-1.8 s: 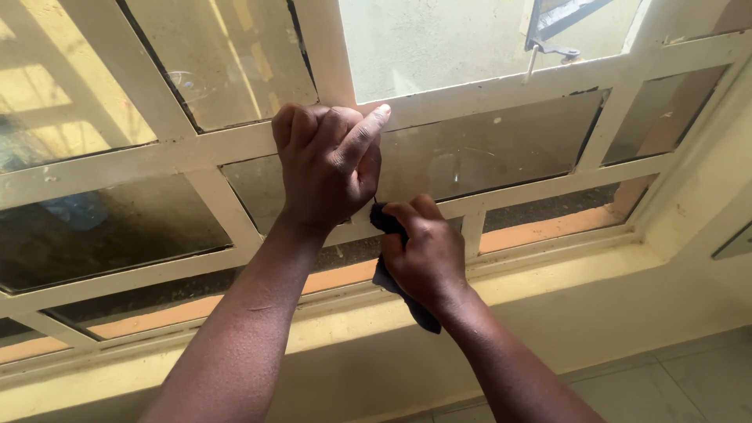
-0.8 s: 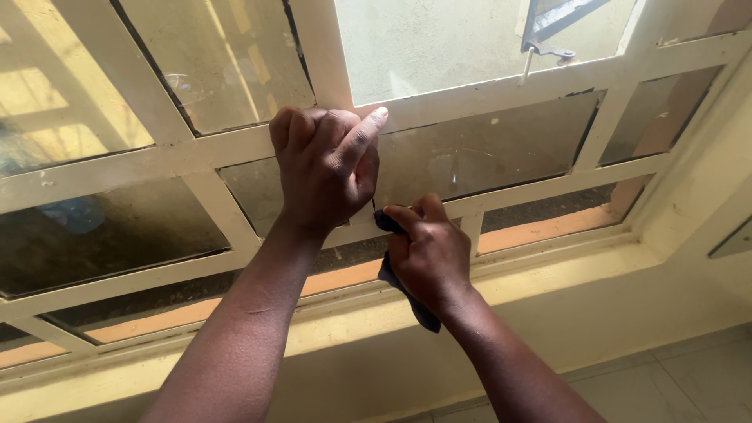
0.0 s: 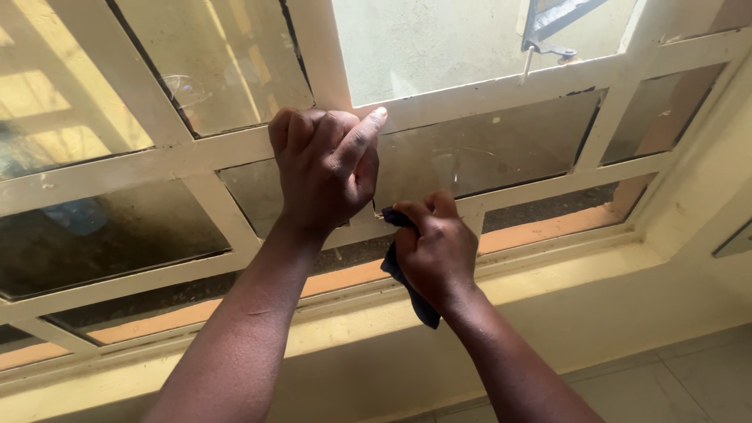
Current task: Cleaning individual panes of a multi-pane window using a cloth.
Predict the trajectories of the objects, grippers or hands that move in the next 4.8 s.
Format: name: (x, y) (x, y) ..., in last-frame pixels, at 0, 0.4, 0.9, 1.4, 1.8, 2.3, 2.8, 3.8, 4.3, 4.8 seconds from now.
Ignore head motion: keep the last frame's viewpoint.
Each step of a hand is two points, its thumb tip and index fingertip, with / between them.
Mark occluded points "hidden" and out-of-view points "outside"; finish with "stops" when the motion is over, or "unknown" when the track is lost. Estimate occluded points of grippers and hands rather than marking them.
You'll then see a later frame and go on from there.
dark navy cloth: (398, 261) (401, 260) (404, 259) (397, 259) (399, 256) (409, 256) (391, 263) (413, 257) (439, 244) (445, 238)
right hand: (407, 227)/(397, 211) (410, 224)/(401, 210) (412, 223)/(405, 210) (406, 226)/(396, 211) (408, 220)/(400, 205) (419, 218)/(413, 205) (398, 233)/(387, 214) (425, 225)/(418, 207) (458, 211)/(453, 194) (465, 203)/(464, 183)

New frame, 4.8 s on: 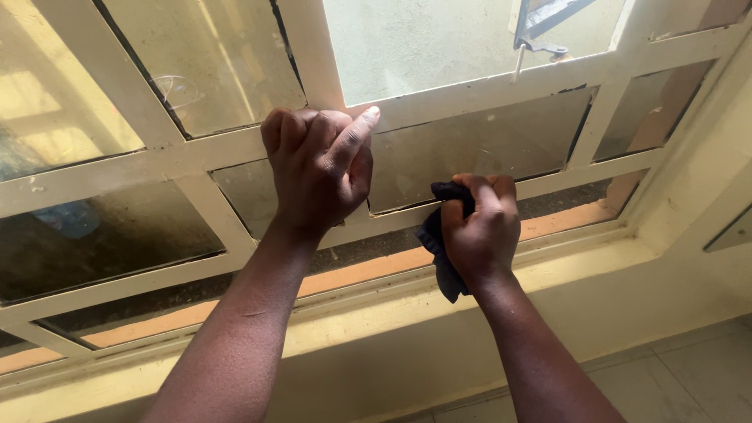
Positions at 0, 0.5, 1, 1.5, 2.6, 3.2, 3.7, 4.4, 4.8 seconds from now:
dark navy cloth: (439, 236) (440, 218) (438, 196) (439, 182) (426, 183) (388, 223) (386, 229) (415, 248) (401, 249)
right hand: (459, 202)/(458, 181) (462, 180)/(467, 157) (468, 152)/(476, 138) (470, 141)/(482, 129) (449, 131)/(461, 121) (390, 183)/(391, 161) (396, 229)/(382, 211) (428, 206)/(424, 190) (393, 209)/(404, 205)

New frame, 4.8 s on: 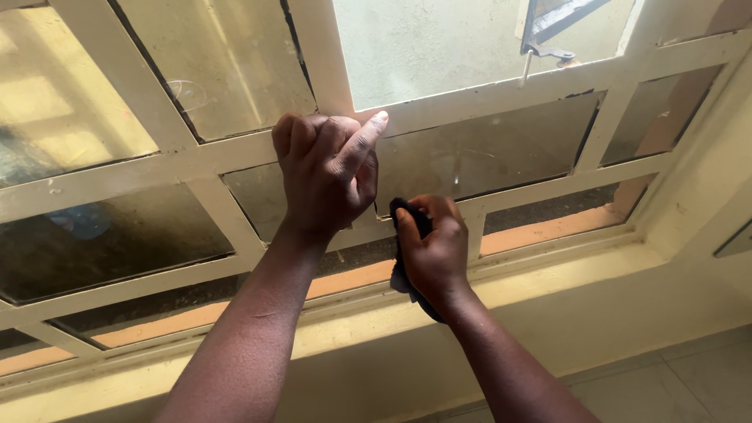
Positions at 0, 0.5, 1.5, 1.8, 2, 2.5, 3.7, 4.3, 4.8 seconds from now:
dark navy cloth: (407, 251) (414, 234) (397, 237) (412, 233) (397, 235) (413, 232) (428, 238) (417, 234) (438, 239)
right hand: (399, 212)/(410, 208) (413, 207)/(422, 202) (390, 222)/(400, 213) (406, 208)/(417, 204) (390, 220)/(401, 211) (406, 212)/(418, 206) (425, 205)/(434, 201) (413, 211)/(424, 207) (437, 200)/(446, 197)

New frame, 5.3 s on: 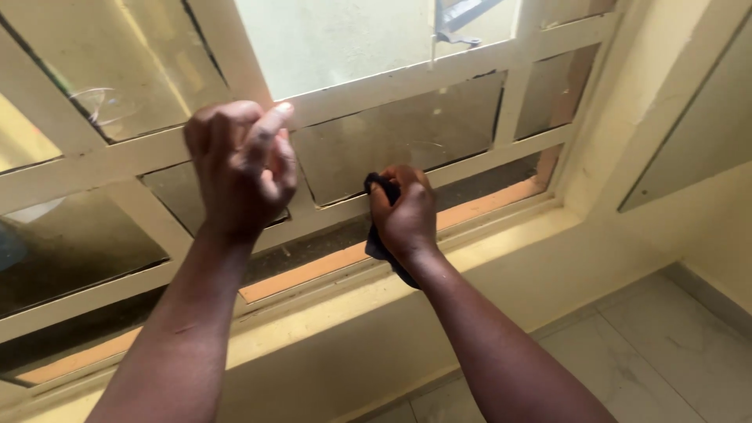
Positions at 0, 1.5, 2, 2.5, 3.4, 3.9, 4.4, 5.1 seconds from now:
dark navy cloth: (380, 221) (337, 219) (332, 205) (323, 191) (341, 161) (392, 173) (397, 189) (336, 225)
left hand: (266, 131)/(278, 111) (235, 124)/(219, 118) stops
right hand: (375, 185)/(382, 179) (330, 201)/(333, 192) (320, 184)/(329, 177) (314, 166)/(322, 164) (337, 126)/(344, 118) (390, 134)/(402, 129) (397, 150)/(406, 147) (326, 201)/(335, 196)

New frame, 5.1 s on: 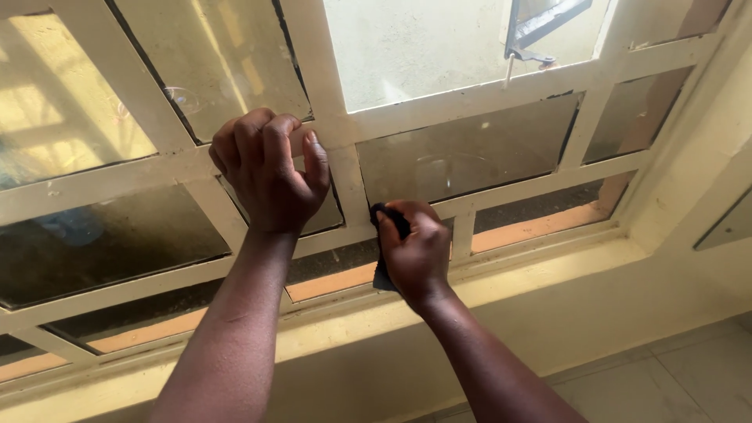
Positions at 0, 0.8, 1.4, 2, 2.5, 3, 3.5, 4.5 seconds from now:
dark navy cloth: (388, 237) (425, 279) (419, 299) (408, 315) (404, 338) (404, 312) (397, 310) (402, 219)
left hand: (306, 132)/(293, 124) (429, 286)/(402, 247) (406, 275)/(414, 263) (405, 261)/(410, 249) (386, 241)/(396, 247) (402, 259)/(406, 257) (401, 252)/(406, 251) (330, 166)/(322, 144)
right hand: (381, 213)/(390, 209) (452, 237)/(447, 230) (447, 241)/(431, 234) (441, 280)/(408, 263) (425, 284)/(394, 277) (426, 266)/(414, 256) (425, 264)/(407, 254) (397, 206)/(409, 193)

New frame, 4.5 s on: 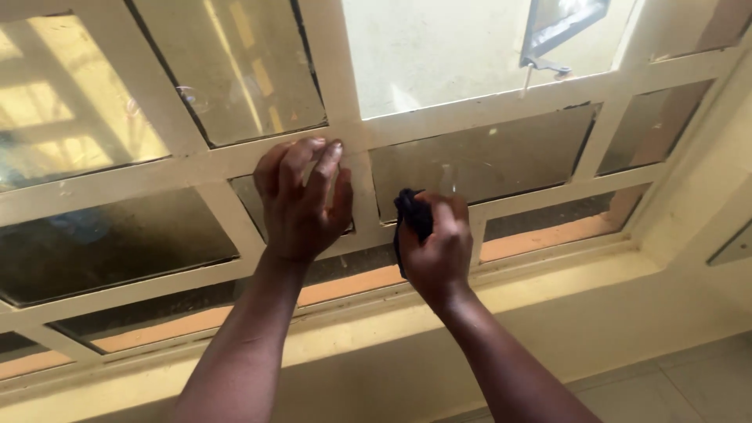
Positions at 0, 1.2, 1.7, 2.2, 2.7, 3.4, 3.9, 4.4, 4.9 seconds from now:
dark navy cloth: (411, 224) (389, 235) (412, 240) (431, 233) (437, 234) (456, 232) (448, 235) (470, 230) (468, 229)
left hand: (341, 170)/(334, 147) (340, 168)/(318, 129) stops
right hand: (406, 211)/(418, 199) (383, 230)/(388, 220) (406, 224)/(418, 216) (427, 217)/(434, 214) (436, 220)/(443, 212) (463, 204)/(470, 201) (454, 208)/(462, 202) (481, 197)/(491, 193) (478, 200)/(491, 193)

